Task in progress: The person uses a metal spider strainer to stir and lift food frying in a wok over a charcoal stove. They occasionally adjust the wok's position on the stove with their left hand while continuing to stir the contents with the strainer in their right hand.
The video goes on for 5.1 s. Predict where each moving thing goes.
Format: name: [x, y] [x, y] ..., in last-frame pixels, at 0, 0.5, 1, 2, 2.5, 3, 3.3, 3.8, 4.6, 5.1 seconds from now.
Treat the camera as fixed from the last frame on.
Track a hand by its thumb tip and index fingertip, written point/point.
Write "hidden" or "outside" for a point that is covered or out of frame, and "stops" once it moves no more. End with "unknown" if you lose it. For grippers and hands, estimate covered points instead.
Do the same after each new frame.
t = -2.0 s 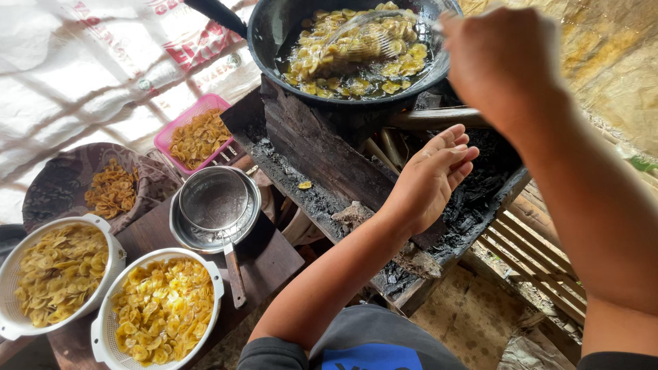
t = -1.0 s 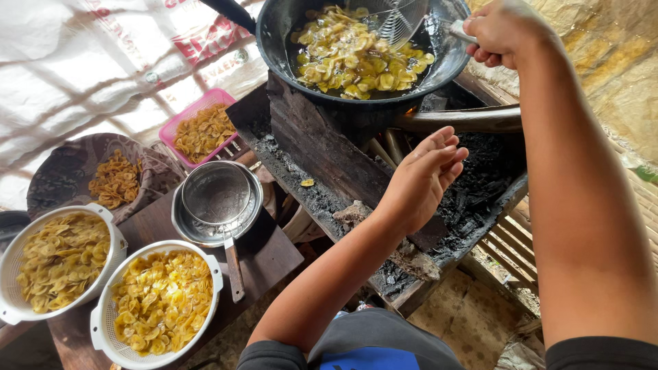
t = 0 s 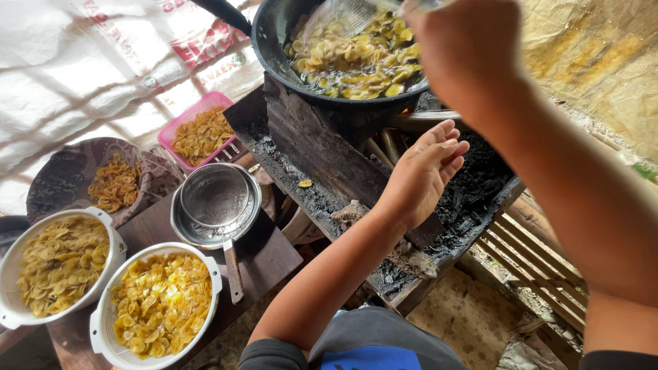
metal spider strainer: [372, 8] hidden hidden [391, 50] [397, 50] [398, 44] [399, 46] [395, 42] [397, 41] [406, 43]
long thick bamboo log: [432, 120] [432, 120] [432, 120] [486, 110] [490, 110] [500, 98] [492, 95] [486, 80] [503, 71] [503, 71]
left hand: [449, 141]/[453, 123] [446, 146]/[450, 127] [457, 148]/[460, 130] [380, 83]/[386, 67] [394, 92]/[392, 75] [395, 89]/[390, 73] [399, 88]/[395, 72] [397, 85]/[393, 70] [399, 87]/[393, 71] [404, 85]/[402, 67]

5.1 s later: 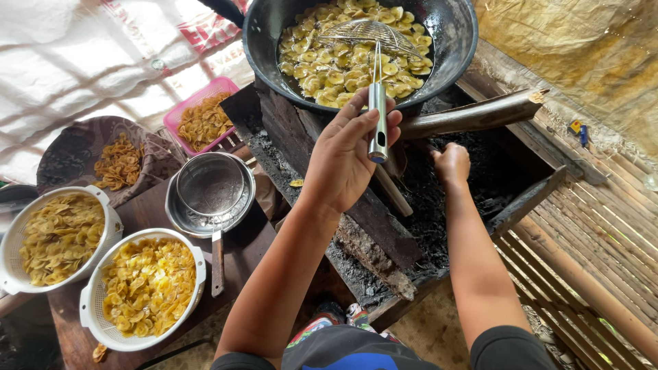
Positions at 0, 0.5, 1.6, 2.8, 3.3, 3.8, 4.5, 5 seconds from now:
metal spider strainer: [377, 60] [376, 62] [364, 54] [380, 45] outside outside outside outside
short thin bamboo stick: [392, 190] [392, 190] [380, 172] [345, 192] stops
left hand: [370, 109]/[377, 84] [372, 117]/[376, 91] [351, 102]/[359, 79] [347, 69]/[381, 64] [262, 99]/[272, 74] [403, 141]/[411, 111] [416, 157]/[427, 129] [424, 154]/[433, 128]
right hand: [428, 152]/[438, 156] [403, 152]/[407, 153] [391, 190]/[402, 186] [389, 102]/[387, 90] outside unknown

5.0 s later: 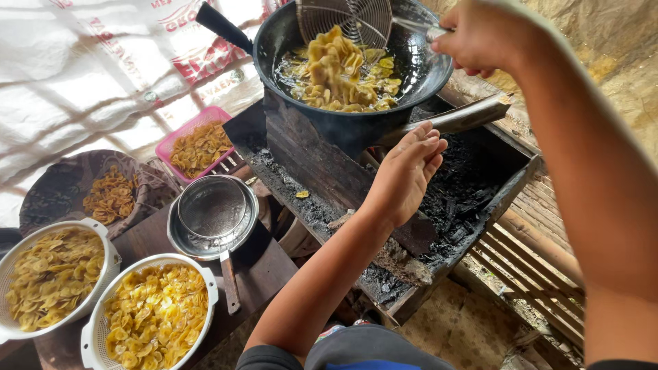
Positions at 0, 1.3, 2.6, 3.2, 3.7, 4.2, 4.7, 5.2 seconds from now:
metal spider strainer: [378, 21] [334, 13] [394, 55] [360, 21] [377, 26] [329, 24] [409, 58] [392, 59]
left hand: [430, 139]/[430, 124] [426, 140]/[427, 122] [440, 141]/[431, 122] [425, 143]/[422, 125] [395, 139]/[394, 123] [389, 149]/[390, 132] [424, 151]/[427, 133] [424, 145]/[421, 127]
right hand: [437, 47]/[447, 25] [381, 22]/[384, 26] [472, 65]/[468, 61] [414, 37]/[414, 37] [427, 29]/[429, 33] [373, 29]/[375, 24] [486, 69]/[472, 54] [454, 68]/[450, 69]

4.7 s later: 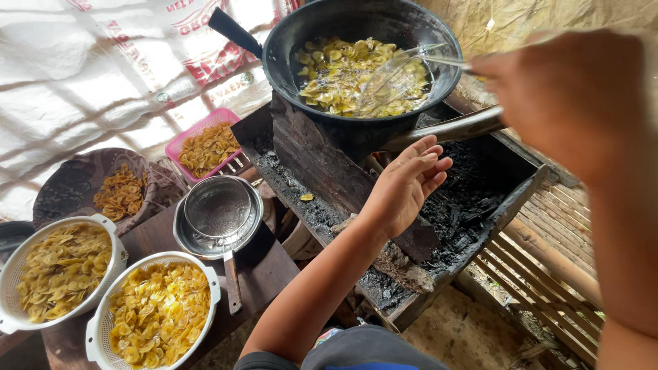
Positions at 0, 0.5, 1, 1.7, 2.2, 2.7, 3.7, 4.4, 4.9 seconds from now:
metal spider strainer: [416, 64] [400, 64] [421, 9] [360, 33] [392, 29] [393, 31] [396, 36] [399, 19] [407, 12]
left hand: [430, 155]/[433, 138] [430, 149]/[427, 132] [424, 153]/[421, 134] [426, 152]/[427, 133] [426, 150]/[426, 132] [423, 152]/[422, 133] [416, 156]/[411, 138] [419, 113]/[429, 104] [414, 126]/[427, 119]
right hand: [492, 75]/[479, 61] [460, 74]/[456, 75] [464, 39]/[471, 44] [430, 69]/[431, 58] [460, 73]/[464, 52] unknown

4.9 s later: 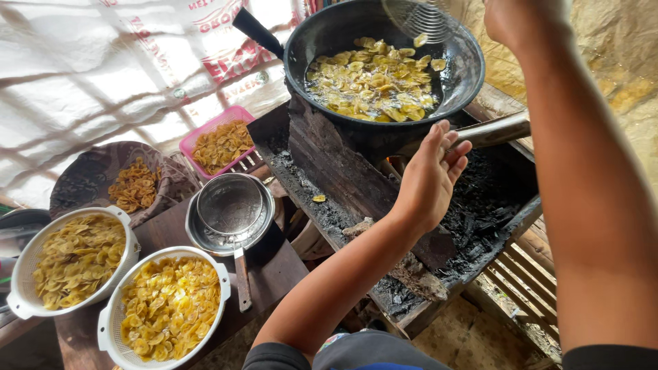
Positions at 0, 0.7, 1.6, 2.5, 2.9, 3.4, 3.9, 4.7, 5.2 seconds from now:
metal spider strainer: [430, 14] [411, 27] [345, 18] [439, 57] [419, 82] [448, 15] [436, 21] [391, 22] [394, 18]
left hand: [433, 130]/[446, 123] [445, 148]/[459, 139] [430, 148]/[445, 140] [462, 150]/[478, 146] [456, 147]/[473, 140] [440, 144]/[453, 137] [434, 144]/[447, 137] [439, 147]/[454, 139] [439, 149]/[455, 141]
right hand: outside/[498, 6] [503, 34]/[509, 33] [392, 23]/[390, 15] [495, 83]/[492, 61] [487, 103]/[491, 93] [514, 15]/[527, 18] [496, 26]/[500, 32] [480, 51]/[480, 35] [445, 30]/[447, 21]

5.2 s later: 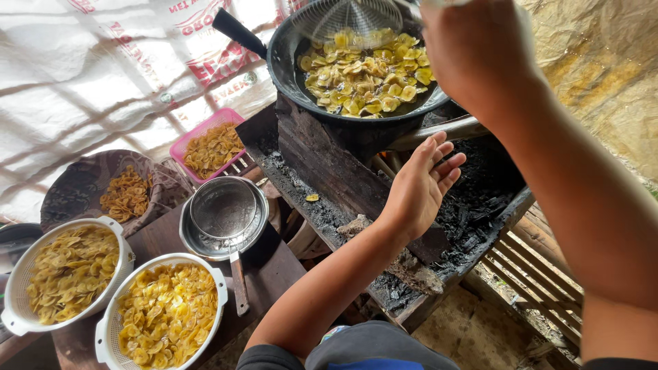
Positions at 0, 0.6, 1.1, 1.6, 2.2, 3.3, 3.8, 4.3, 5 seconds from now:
metal spider strainer: [375, 14] [378, 28] [414, 49] [396, 52] [425, 28] [391, 17] [336, 34] [350, 51] [413, 48]
left hand: [428, 144]/[444, 135] [436, 145]/[451, 138] [443, 146]/[459, 139] [436, 142]/[455, 133] [426, 144]/[442, 138] [427, 143]/[446, 138] [422, 142]/[442, 138] [424, 144]/[446, 138] [433, 145]/[456, 141]
right hand: [426, 25]/[428, 15] [437, 31]/[427, 20] [472, 73]/[462, 55] [443, 78]/[444, 70] [468, 48]/[472, 53] [462, 29]/[467, 29] [400, 46]/[385, 40] [407, 64]/[388, 59] [475, 67]/[469, 45]

